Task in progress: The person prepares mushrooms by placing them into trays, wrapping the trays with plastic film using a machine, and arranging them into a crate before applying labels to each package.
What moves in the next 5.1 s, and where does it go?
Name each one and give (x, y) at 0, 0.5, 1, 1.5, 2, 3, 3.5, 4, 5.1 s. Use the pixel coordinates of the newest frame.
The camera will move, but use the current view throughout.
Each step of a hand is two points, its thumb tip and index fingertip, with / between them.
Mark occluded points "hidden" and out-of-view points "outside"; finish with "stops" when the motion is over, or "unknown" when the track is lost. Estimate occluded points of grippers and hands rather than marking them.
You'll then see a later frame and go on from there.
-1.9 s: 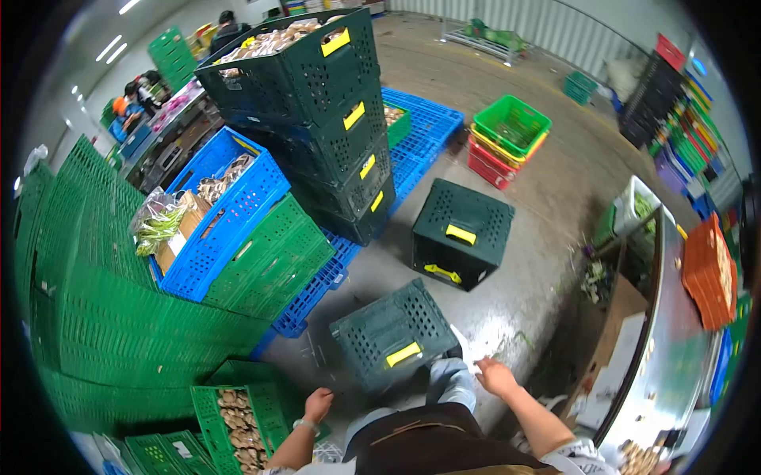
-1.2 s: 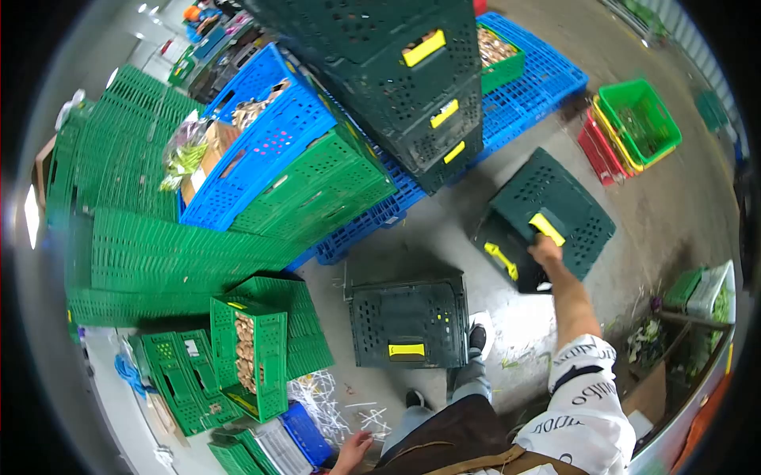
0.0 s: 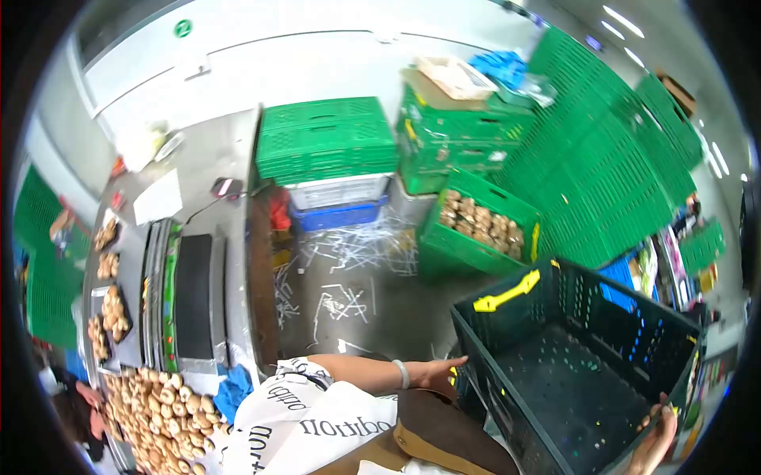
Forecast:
dark green crate with yellow handles: (573, 368) (368, 153) (286, 82) (311, 106) (307, 120) (254, 134) (247, 141) stops
pink smartphone: (227, 188) (227, 188) (226, 179) (252, 202) (183, 175) (163, 165) stops
black tray of mushrooms: (115, 312) (115, 312) (115, 312) (115, 312) (115, 312) (115, 318) (122, 306) (137, 301) (125, 302)
clear plastic wrapping film: hidden (161, 287) (161, 287) (161, 287) (161, 287) (161, 287) (161, 287) (161, 287) (130, 300)
left hand: (466, 358)/(457, 380) (273, 207)/(293, 197) (221, 160)/(224, 161) (241, 197)/(245, 197) (179, 176)/(178, 177) (100, 328)/(97, 333) (118, 313)/(112, 313) (120, 305)/(117, 303) (102, 323)/(107, 322)
right hand: (666, 408)/(663, 397) (545, 141)/(544, 126) (367, 34)/(367, 34) (396, 62)/(398, 64) (385, 63)/(389, 63) (277, 54)/(275, 38) (109, 294)/(101, 288) (125, 295)/(120, 290) (110, 258)/(113, 259)

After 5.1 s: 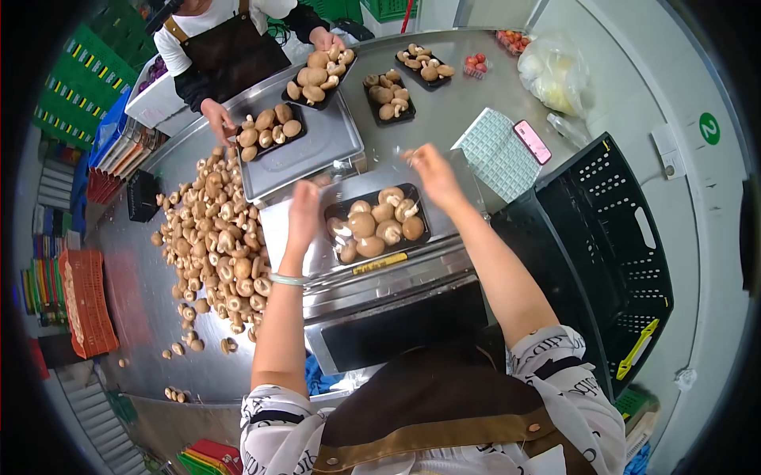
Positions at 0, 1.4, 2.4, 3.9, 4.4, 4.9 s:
black tray of mushrooms: (376, 224) (411, 333) (473, 436) (555, 199) stops
black tray of mushrooms: (319, 75) (319, 75) (319, 75) (372, 211) (370, 225) (370, 225)
clear plastic wrapping film: (373, 208) (399, 291) (395, 275) stops
left hand: (312, 187)/(318, 190) (362, 334)/(357, 331) (482, 422)/(497, 396) (371, 215)/(355, 187) (330, 240)/(316, 221) (321, 291)/(315, 296)
right hand: (417, 159)/(415, 160) (452, 306)/(457, 303) (477, 413)/(465, 412) (583, 171)/(586, 154) (447, 237)/(456, 210) (453, 255)/(468, 256)

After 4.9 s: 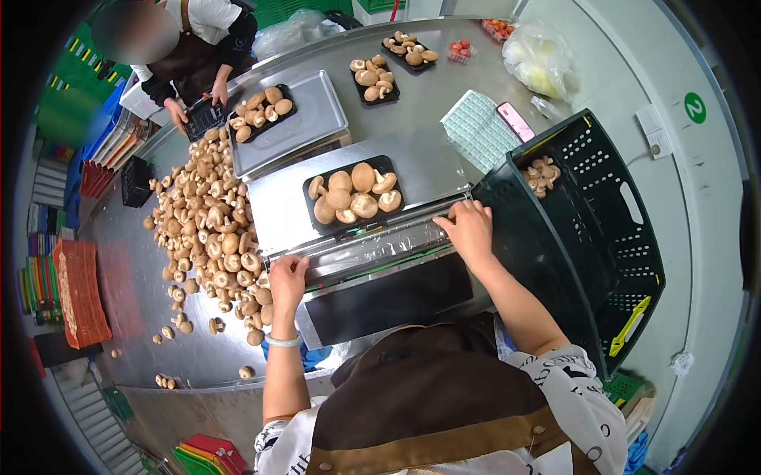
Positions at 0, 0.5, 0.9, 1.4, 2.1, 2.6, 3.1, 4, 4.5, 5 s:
black tray of mushrooms: (353, 194) (353, 194) (356, 200) (374, 251) (400, 305) (429, 314) (478, 407) (560, 207) stops
black tray of mushrooms: (262, 113) (262, 113) (262, 113) (262, 113) (262, 113) (262, 113) (262, 113) (262, 113) (312, 161) (367, 190)
clear plastic wrapping film: (375, 247) (357, 199) (358, 209) (372, 243) (389, 255) (382, 241) stops
left hand: (307, 259)/(301, 265) (232, 198)/(240, 207) (313, 182)/(316, 183) (306, 238)/(311, 260) (344, 306)/(336, 307) (389, 288)/(404, 271) (488, 400)/(500, 373) (472, 259)/(472, 256) (313, 152)/(299, 135) (370, 194)/(367, 167)
right hand: (435, 223)/(449, 223) (461, 144)/(455, 155) (372, 164)/(378, 163) (409, 209)/(413, 214) (447, 277)/(451, 272) (470, 301)/(472, 298) (480, 372)/(467, 367) (573, 205)/(568, 207) (589, 170)/(593, 164) (380, 183)/(388, 152)

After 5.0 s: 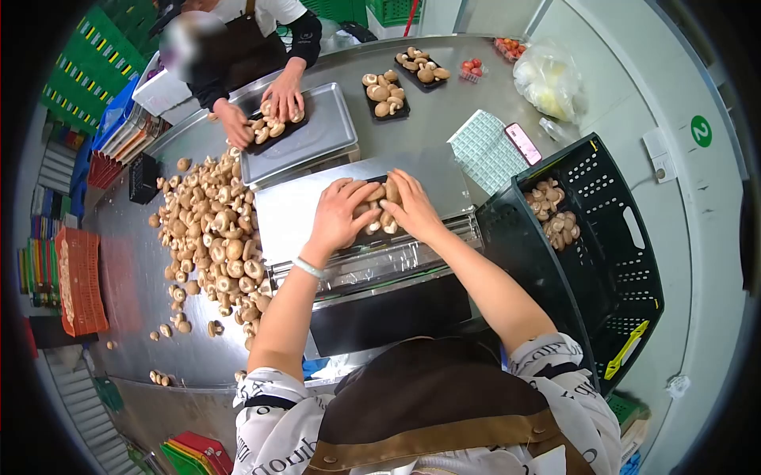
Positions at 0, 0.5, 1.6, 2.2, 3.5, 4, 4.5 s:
black tray of mushrooms: (373, 208) (370, 211) (377, 244) (400, 320) (439, 376) (438, 394) (585, 268)
clear plastic wrapping film: (380, 261) (379, 263) (377, 251) (389, 288) (377, 261) stops
left hand: (375, 212)/(374, 186) (305, 273)/(294, 279) (334, 219)/(337, 224) (346, 300)/(349, 313) (451, 348)/(451, 325) (488, 401)/(498, 386) (491, 287)/(492, 281)
right hand: (386, 202)/(395, 172) (449, 246)/(461, 242) (400, 207)/(406, 212) (437, 276)/(439, 284) (453, 364)/(437, 369) (484, 434)/(491, 382) (602, 264)/(598, 262)

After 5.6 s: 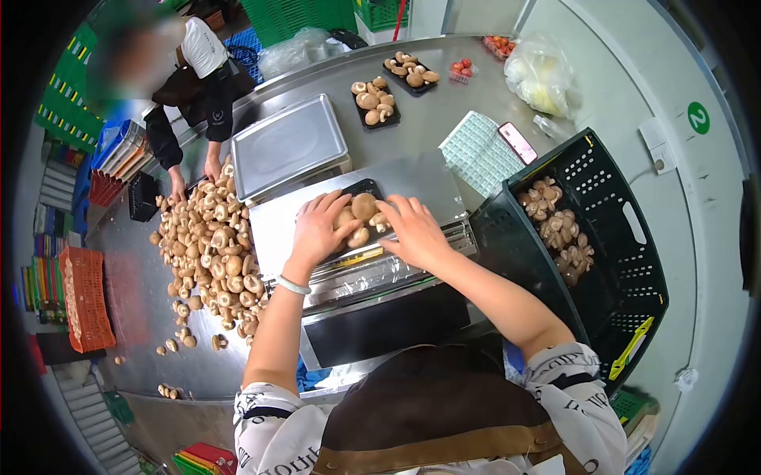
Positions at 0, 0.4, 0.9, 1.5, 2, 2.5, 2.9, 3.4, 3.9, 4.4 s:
black tray of mushrooms: (359, 217) (363, 213) (357, 224) (350, 224) (350, 224) (357, 249) (366, 296) (391, 329) (418, 342) (466, 429)
clear plastic wrapping film: (369, 275) (369, 275) (369, 275) (374, 276) (349, 213) (360, 257) (365, 282) (382, 278) (378, 270) (378, 270)
left hand: (353, 223)/(343, 196) (350, 243)/(331, 203) (354, 244)/(338, 201) (310, 288)/(302, 295) (241, 200)/(255, 204) (315, 231)/(319, 244) (300, 278)/(314, 304) (348, 326)/(344, 323) (358, 324)/(359, 317) (446, 391)/(459, 375)
right hand: (389, 238)/(387, 209) (371, 199)/(375, 174) (355, 211)/(352, 190) (431, 252)/(441, 252) (424, 153)/(419, 159) (381, 217)/(387, 214) (410, 249)/(411, 256) (433, 297)/(438, 295) (490, 329)/(494, 328) (465, 417)/(448, 416)

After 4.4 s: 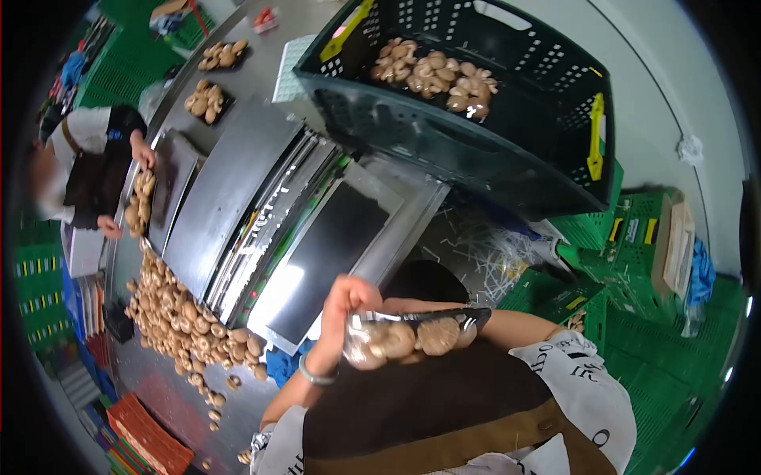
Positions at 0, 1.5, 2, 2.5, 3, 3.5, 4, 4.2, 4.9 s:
black tray of mushrooms: (413, 336) (506, 106) stops
black tray of mushrooms: (140, 202) (178, 212) (218, 196) (211, 203) (211, 203) (213, 205) (236, 221) (227, 226) (316, 273)
clear plastic wrapping film: (271, 226) (271, 226) (271, 226) (271, 231) (217, 219) (245, 210) (265, 224) (255, 224) (291, 235)
left hand: (360, 303)/(371, 276) (157, 215)/(144, 216) (205, 207)/(194, 196) (206, 291)/(207, 300) (134, 281)/(143, 286) (182, 217)/(191, 217) (199, 235)/(214, 242) (188, 240)/(200, 244) (271, 291)/(274, 296)
right hand: (377, 324)/(363, 332) (521, 59)/(531, 60) (228, 188)/(215, 157) (291, 163)/(303, 148) (234, 112)/(244, 121) (216, 167)/(229, 155) (237, 170)/(242, 159) (231, 171)/(247, 170) (324, 223)/(339, 221)

